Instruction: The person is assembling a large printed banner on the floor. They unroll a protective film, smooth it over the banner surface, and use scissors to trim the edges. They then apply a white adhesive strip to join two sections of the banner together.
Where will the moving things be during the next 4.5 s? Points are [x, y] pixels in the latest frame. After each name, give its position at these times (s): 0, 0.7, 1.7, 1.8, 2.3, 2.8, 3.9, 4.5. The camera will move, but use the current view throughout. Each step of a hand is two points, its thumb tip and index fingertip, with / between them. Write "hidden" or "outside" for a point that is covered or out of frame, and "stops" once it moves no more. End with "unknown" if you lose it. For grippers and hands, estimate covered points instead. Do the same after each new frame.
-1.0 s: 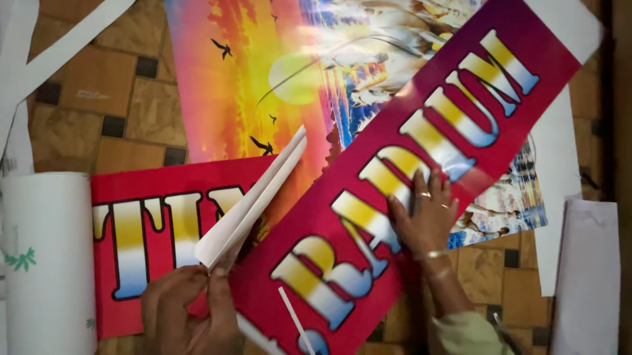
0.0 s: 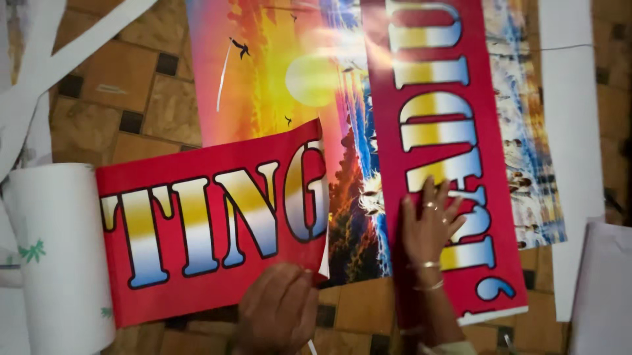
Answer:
red banner section lettered RADIUM: [439, 138] [399, 122] stops
partly rolled red banner section lettered TING: [168, 237] [176, 244] [259, 203] [270, 199] [305, 220] [382, 337] [390, 345] [378, 309]
left hand: [311, 281]/[305, 276] [327, 276]/[330, 258] [203, 199]/[155, 181] [225, 185]/[162, 151] [248, 170]/[209, 159] outside [327, 276]/[322, 267] [313, 260]/[306, 257]
right hand: [399, 188]/[428, 165] [339, 246]/[349, 228] [356, 221]/[365, 207] [357, 220]/[367, 205] [395, 223]/[402, 205] [438, 260]/[433, 251] [452, 281]/[455, 274] [447, 269]/[446, 267]

